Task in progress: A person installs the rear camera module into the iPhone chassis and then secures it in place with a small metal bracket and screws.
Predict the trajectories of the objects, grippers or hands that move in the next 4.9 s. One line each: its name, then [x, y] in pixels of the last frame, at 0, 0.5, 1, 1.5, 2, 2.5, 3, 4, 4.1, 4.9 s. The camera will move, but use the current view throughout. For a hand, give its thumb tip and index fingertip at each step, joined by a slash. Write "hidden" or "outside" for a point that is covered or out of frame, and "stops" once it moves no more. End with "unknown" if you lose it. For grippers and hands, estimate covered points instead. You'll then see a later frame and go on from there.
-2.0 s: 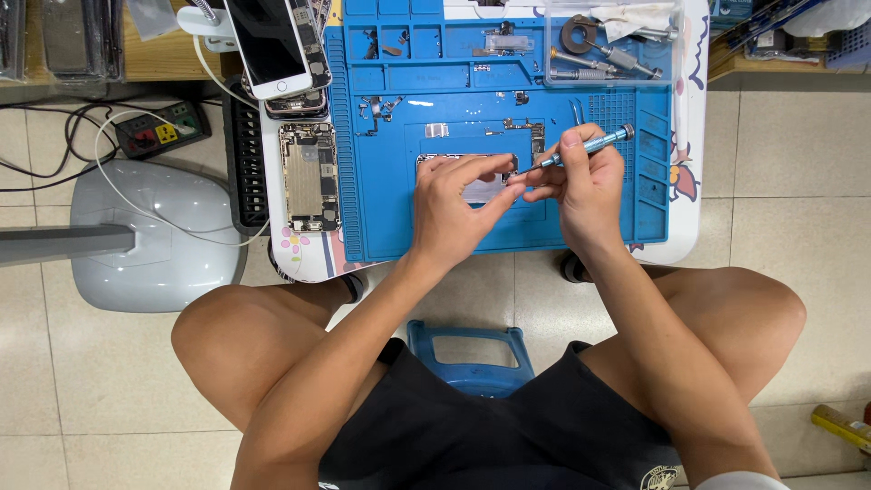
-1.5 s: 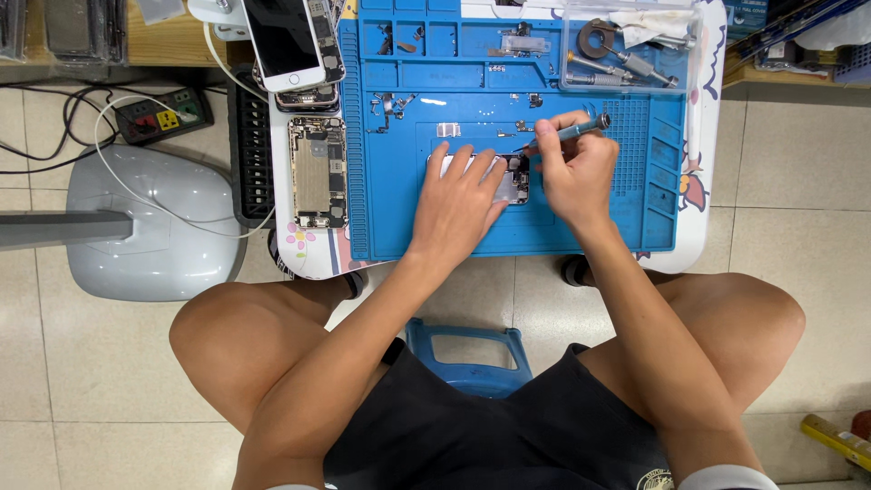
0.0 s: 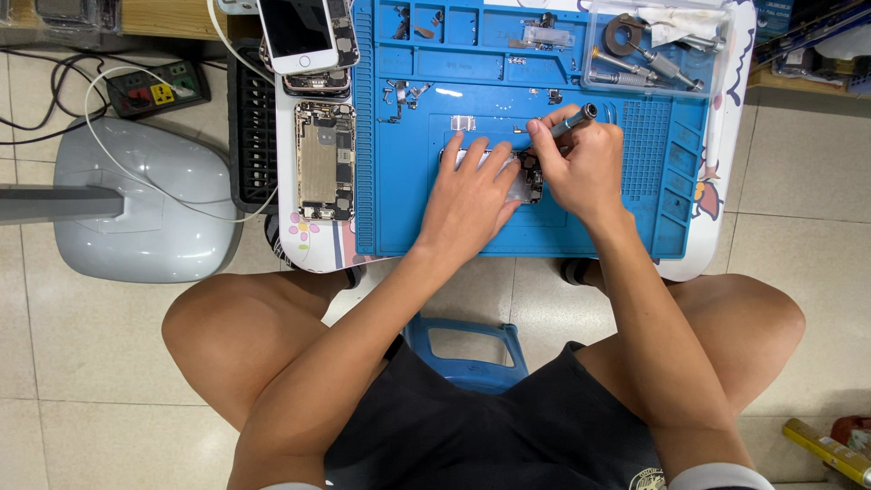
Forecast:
blue precision screwdriver: [563, 128] [563, 128] [562, 129] [558, 131] [552, 138] [557, 136] [541, 146] hidden hidden hidden
right hand: [535, 119]/[540, 138] [534, 118]/[539, 135] [534, 118]/[538, 136] [528, 123]/[536, 139] [522, 133]/[532, 141] [520, 135]/[549, 89] [546, 131]/[532, 121] [536, 140]/[529, 128] [533, 131]/[533, 128] [538, 137]/[534, 124]

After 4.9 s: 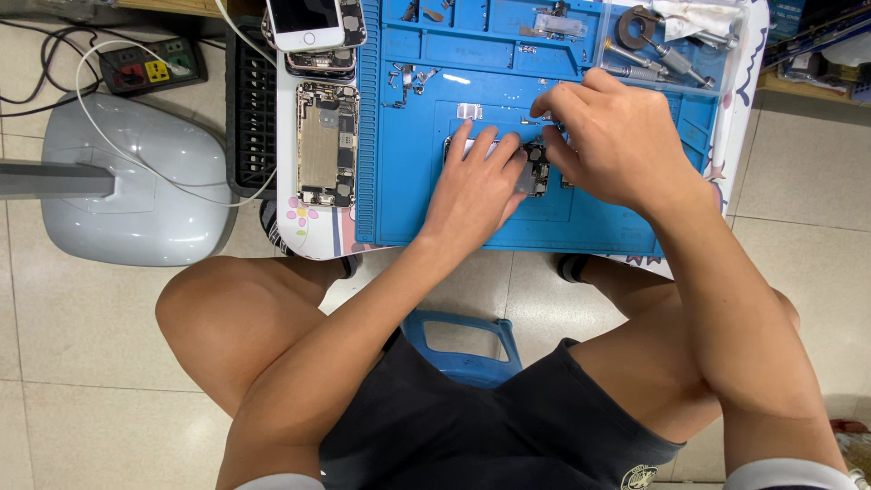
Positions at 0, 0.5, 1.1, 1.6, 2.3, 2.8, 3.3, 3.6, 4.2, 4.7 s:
right hand: [550, 126]/[547, 112] [543, 118]/[547, 107] [547, 124]/[542, 113] [540, 117]/[548, 114] [542, 115]/[550, 122] [541, 125]/[541, 104] [553, 122]/[538, 113] [537, 115]/[560, 139] [543, 129]/[544, 132] [541, 119]/[540, 125]

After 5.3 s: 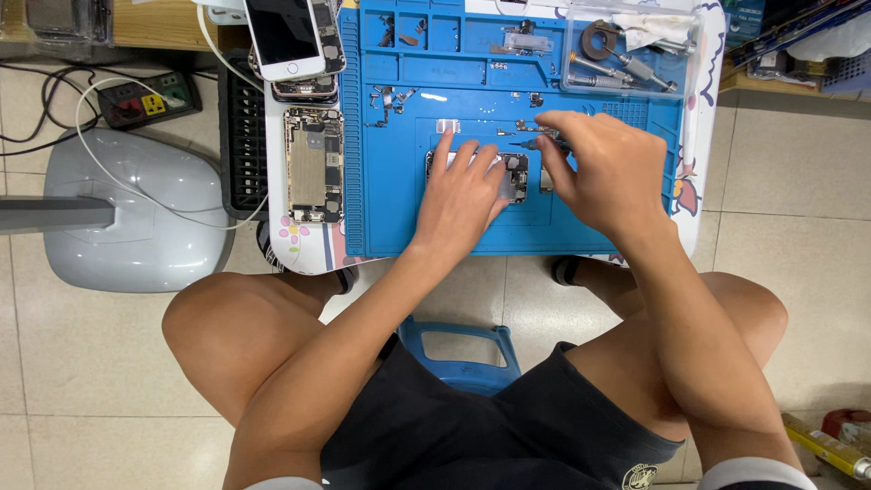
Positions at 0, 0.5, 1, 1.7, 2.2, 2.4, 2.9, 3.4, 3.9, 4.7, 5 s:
blue precision screwdriver: [553, 143] [611, 178] [640, 169] [583, 204] [576, 205] [575, 203] [610, 186] stops
left hand: [503, 199]/[500, 168] [505, 201]/[501, 167] [503, 200]/[506, 167] [504, 200]/[506, 172] [504, 200]/[506, 172] [504, 200]/[506, 173] [538, 196]/[542, 185] [549, 190]/[550, 174] [545, 183]/[552, 176] [544, 184]/[553, 181] [545, 186]/[552, 183]
right hand: [545, 134]/[541, 119] [599, 179]/[616, 172] [644, 156]/[633, 157] [560, 205]/[569, 208] [554, 209]/[561, 210] [554, 206]/[562, 207] [592, 178]/[574, 175] [578, 179]/[584, 177] [570, 183]/[580, 182] stops

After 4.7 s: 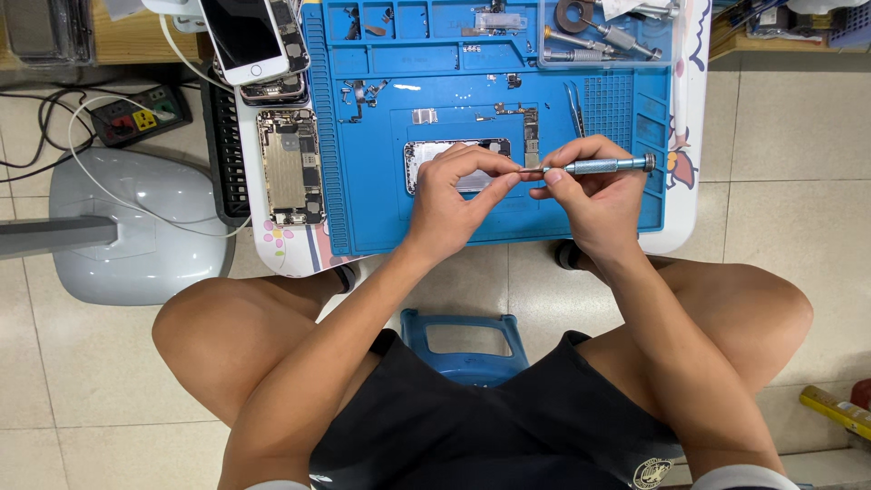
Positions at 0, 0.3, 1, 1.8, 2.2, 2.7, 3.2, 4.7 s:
blue precision screwdriver: [592, 166] [592, 166] [596, 141] [551, 121] stops
left hand: [515, 171]/[524, 167] [517, 173]/[523, 169] [502, 197]/[506, 156] [497, 190]/[496, 155] stops
right hand: [544, 168]/[555, 165] [543, 168]/[554, 165] [561, 136]/[562, 138] [523, 119]/[522, 126] stops

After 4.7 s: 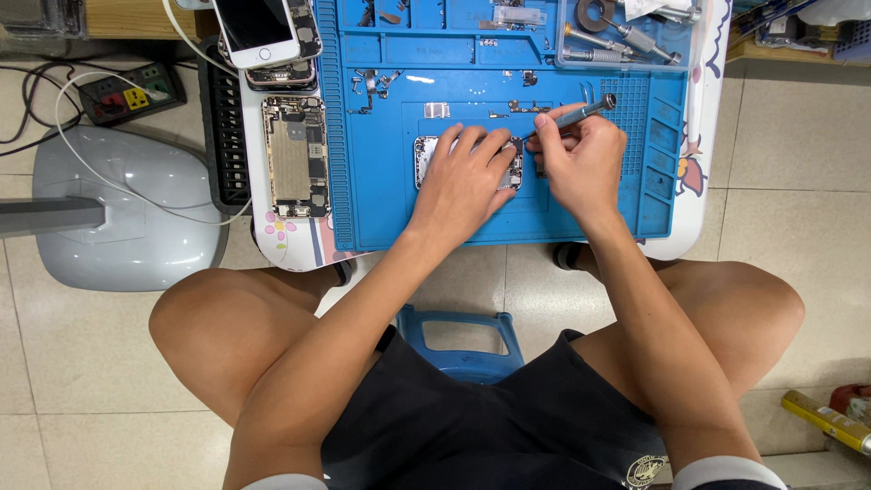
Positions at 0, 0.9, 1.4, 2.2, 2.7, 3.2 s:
blue precision screwdriver: [570, 118] [567, 120] [566, 120] [564, 122] [551, 131] [550, 124]
left hand: [508, 189]/[510, 153] [508, 189]/[510, 153] [509, 189]/[510, 153] [510, 189]/[511, 153] [509, 190]/[510, 154] [529, 182]/[525, 120]

